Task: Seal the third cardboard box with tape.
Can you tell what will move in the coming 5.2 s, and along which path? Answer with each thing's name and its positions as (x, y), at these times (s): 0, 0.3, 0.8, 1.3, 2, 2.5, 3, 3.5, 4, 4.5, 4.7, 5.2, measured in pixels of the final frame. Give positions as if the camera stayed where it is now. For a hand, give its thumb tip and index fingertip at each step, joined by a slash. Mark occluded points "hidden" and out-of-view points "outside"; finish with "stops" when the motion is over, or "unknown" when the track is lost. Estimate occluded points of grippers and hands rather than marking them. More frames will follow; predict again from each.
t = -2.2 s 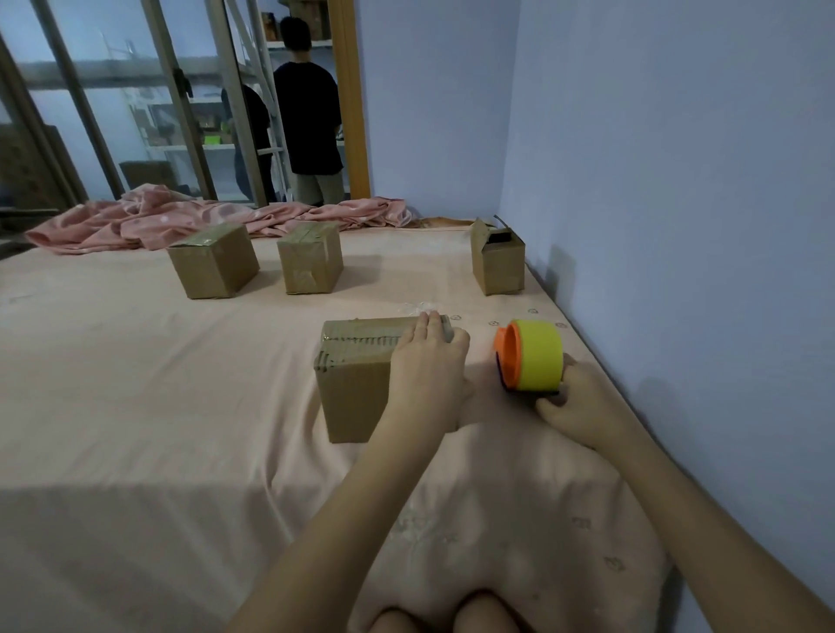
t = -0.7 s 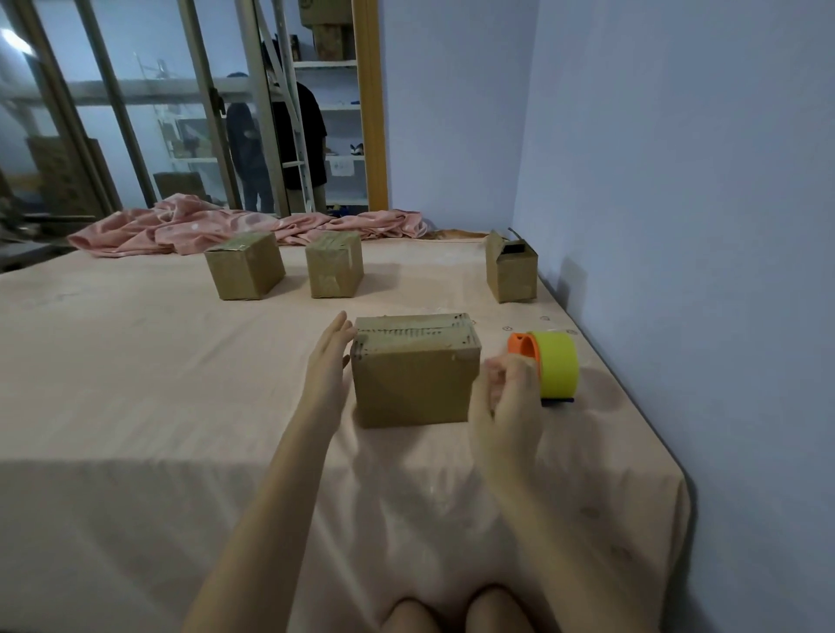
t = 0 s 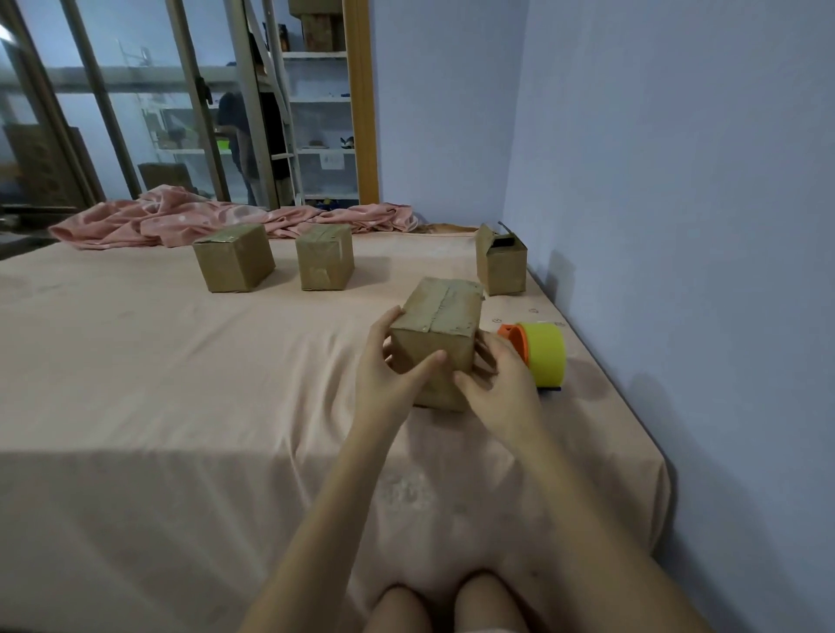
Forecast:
closed brown cardboard box: (437, 339) (458, 345) (461, 345) (454, 339) stops
blue and orange tape dispenser with yellow roll: (535, 355) (533, 355) (533, 355) (591, 319) (598, 314) (575, 327) (552, 313) (569, 304) (600, 268) (589, 261) (586, 271) (581, 283)
left hand: (442, 355)/(404, 307) (472, 356)/(426, 321) (469, 356)/(420, 303) (600, 402)/(529, 313) (501, 335)/(499, 314) (472, 323)/(498, 340) (449, 323)/(465, 351) (374, 326)/(387, 344) (388, 306)/(395, 331) (392, 302)/(397, 328) (394, 307)/(399, 332) (400, 320)/(405, 345)
right hand: (451, 373)/(469, 327) (515, 377)/(553, 327) (531, 392)/(534, 370) (606, 277)/(608, 279) (606, 277)/(615, 265) (591, 293)/(594, 283) (562, 279)/(603, 291) (580, 269)/(617, 283) (576, 240)/(612, 231) (551, 239)/(590, 224) (547, 250)/(587, 234) (543, 262)/(581, 248)

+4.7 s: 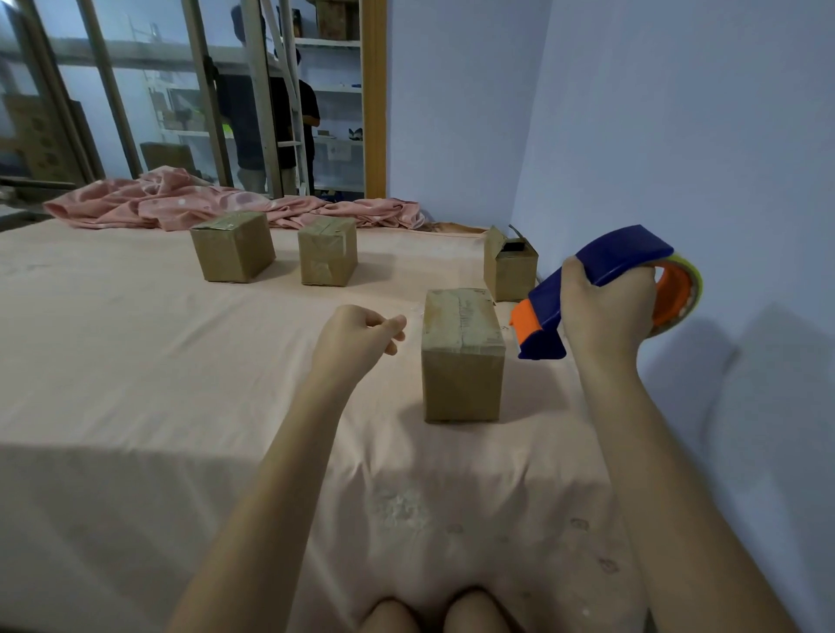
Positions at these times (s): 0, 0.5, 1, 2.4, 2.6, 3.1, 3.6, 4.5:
closed brown cardboard box: (462, 355) (462, 355) (462, 355) (444, 347) (443, 347) (445, 344) (447, 348) (447, 352)
blue and orange tape dispenser with yellow roll: (609, 286) (602, 298) (594, 303) (572, 314) (576, 294) (579, 303) (536, 328) (561, 379)
left hand: (399, 311)/(403, 339) (405, 325)/(408, 353) (411, 336)/(418, 356) (477, 353)/(480, 310) (476, 349)/(479, 308) (470, 374)/(470, 342) (476, 353)/(473, 337) (489, 354)/(479, 319)
right hand: (567, 261)/(612, 246) (562, 273)/(603, 260) (554, 280)/(597, 265) (552, 286)/(565, 284) (547, 277)/(554, 275) (551, 271)/(553, 299) (521, 363)/(519, 331) (515, 373)/(583, 336)

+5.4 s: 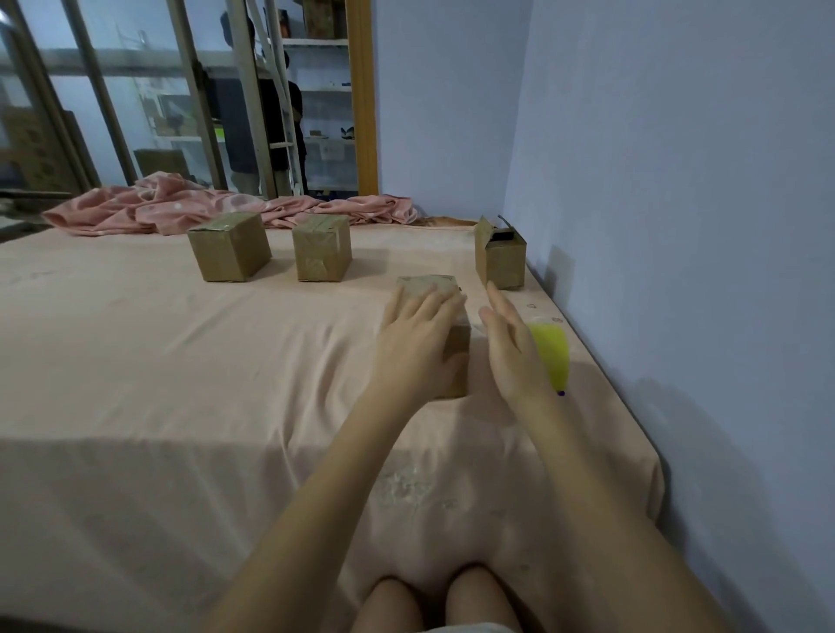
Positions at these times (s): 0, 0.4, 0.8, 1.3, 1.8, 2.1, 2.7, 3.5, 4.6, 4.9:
left hand: (463, 341)/(460, 288) (405, 333)/(390, 310) (398, 325)/(416, 319) (402, 349)/(404, 325) (403, 342)/(401, 323) (401, 346)/(397, 329) (421, 325)/(412, 327) (417, 345)/(404, 319) (432, 394)/(398, 350) (452, 391)/(415, 353)
right hand: (482, 307)/(485, 280) (468, 335)/(468, 302) (481, 332)/(470, 305) (484, 344)/(483, 321) (477, 343)/(485, 319) (476, 343)/(484, 321) (471, 332)/(478, 319) (454, 340)/(477, 319) (482, 282)/(476, 282) (475, 292)/(448, 302)

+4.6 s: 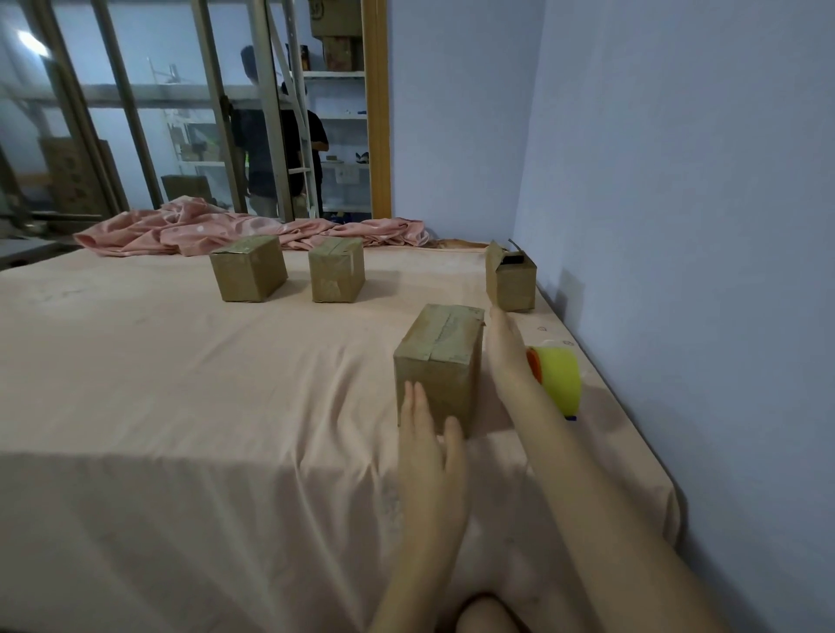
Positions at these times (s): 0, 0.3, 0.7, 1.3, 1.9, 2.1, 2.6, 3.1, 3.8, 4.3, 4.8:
closed brown cardboard box: (440, 365) (436, 365) (453, 353) (456, 370) (467, 369) (473, 368) (464, 365) stops
blue and orange tape dispenser with yellow roll: (553, 380) (553, 380) (553, 380) (553, 380) (546, 382) (552, 378) (607, 330) (605, 327) (582, 353) (570, 359) (557, 348)
left hand: (444, 416)/(411, 373) (464, 414)/(427, 376) (394, 301)/(411, 310) (428, 305)/(442, 316) (475, 407)/(441, 353) (482, 403)/(444, 351) (581, 430)/(505, 313) (559, 398)/(528, 309) (490, 337)/(508, 364) (470, 354)/(484, 367) (462, 348)/(467, 366)
right hand: (493, 306)/(488, 306) (486, 316)/(460, 325) (462, 419)/(484, 363) (479, 445)/(484, 404) (541, 421)/(541, 399) (538, 413)/(547, 399) (645, 294)/(642, 295) (553, 325)/(595, 294) (606, 336)/(597, 327) (599, 339)/(605, 342) (582, 323)/(595, 328)

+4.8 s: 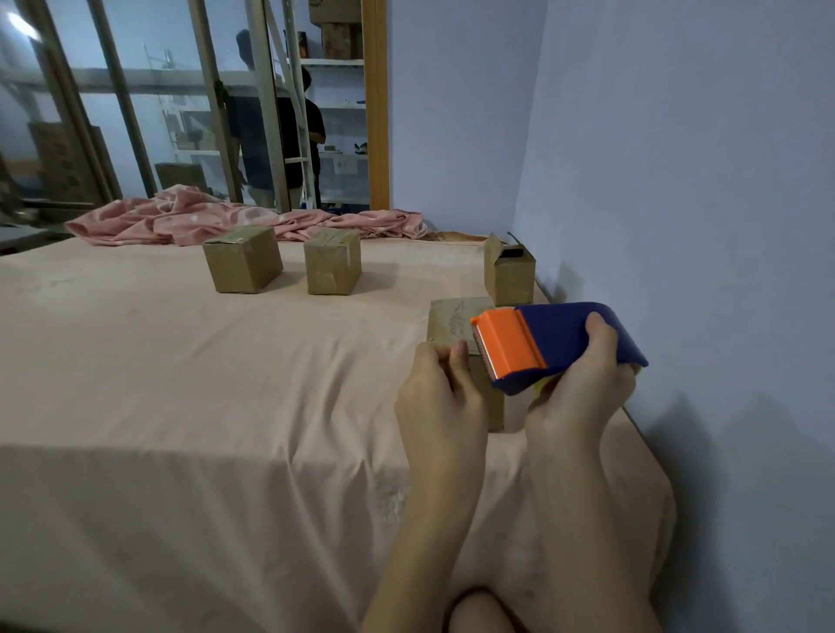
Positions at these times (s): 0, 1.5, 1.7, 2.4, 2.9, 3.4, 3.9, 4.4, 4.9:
blue and orange tape dispenser with yellow roll: (556, 343) (535, 318) (524, 313) (514, 279) (502, 280) (499, 282) (499, 286) (500, 286) (518, 296)
left hand: (458, 343)/(463, 362) (412, 338)/(422, 359) (404, 348)/(419, 372) (409, 333)/(422, 354) (410, 341)/(422, 358) (416, 344)/(423, 365) (408, 374)/(422, 390) (448, 402)/(411, 349) (446, 388)/(428, 354)
right hand: (582, 318)/(595, 324) (558, 282)/(583, 285) (547, 277)/(562, 280) (475, 251)/(506, 241) (451, 261)/(479, 251) (453, 265)/(482, 248) (454, 266)/(484, 252) (455, 265)/(487, 250) (480, 275)/(513, 260)

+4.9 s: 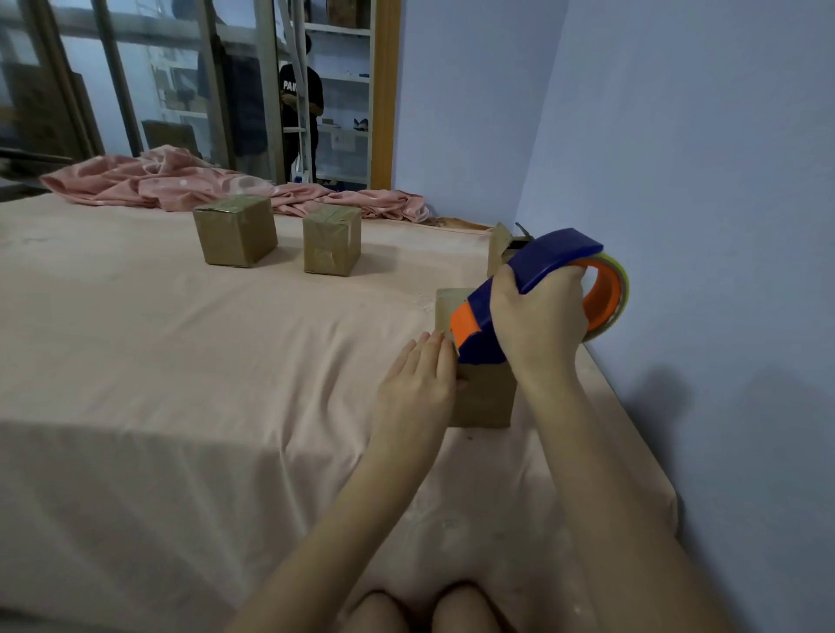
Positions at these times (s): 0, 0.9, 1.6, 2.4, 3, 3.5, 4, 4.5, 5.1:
closed brown cardboard box: (472, 362) (481, 359) (478, 360) (478, 357) (478, 354) (462, 344) stops
blue and orange tape dispenser with yellow roll: (541, 291) (559, 271) (563, 302) (625, 288) (620, 305) (601, 314) (614, 309) (616, 302) (600, 344)
left hand: (453, 383)/(438, 346) (457, 384)/(442, 355) (448, 372)/(440, 340) (453, 394)/(457, 370) (447, 388)/(456, 365) (502, 363)/(501, 315) (480, 382)/(489, 347) (486, 376)/(488, 338) (482, 379)/(487, 338)
right hand: (501, 265)/(538, 252) (523, 233)/(547, 232) (532, 272)/(564, 267) (610, 253)/(626, 252) (581, 276)/(625, 265) (572, 285)/(617, 277) (595, 277)/(615, 275) (575, 272)/(606, 269) (562, 323)/(587, 327)

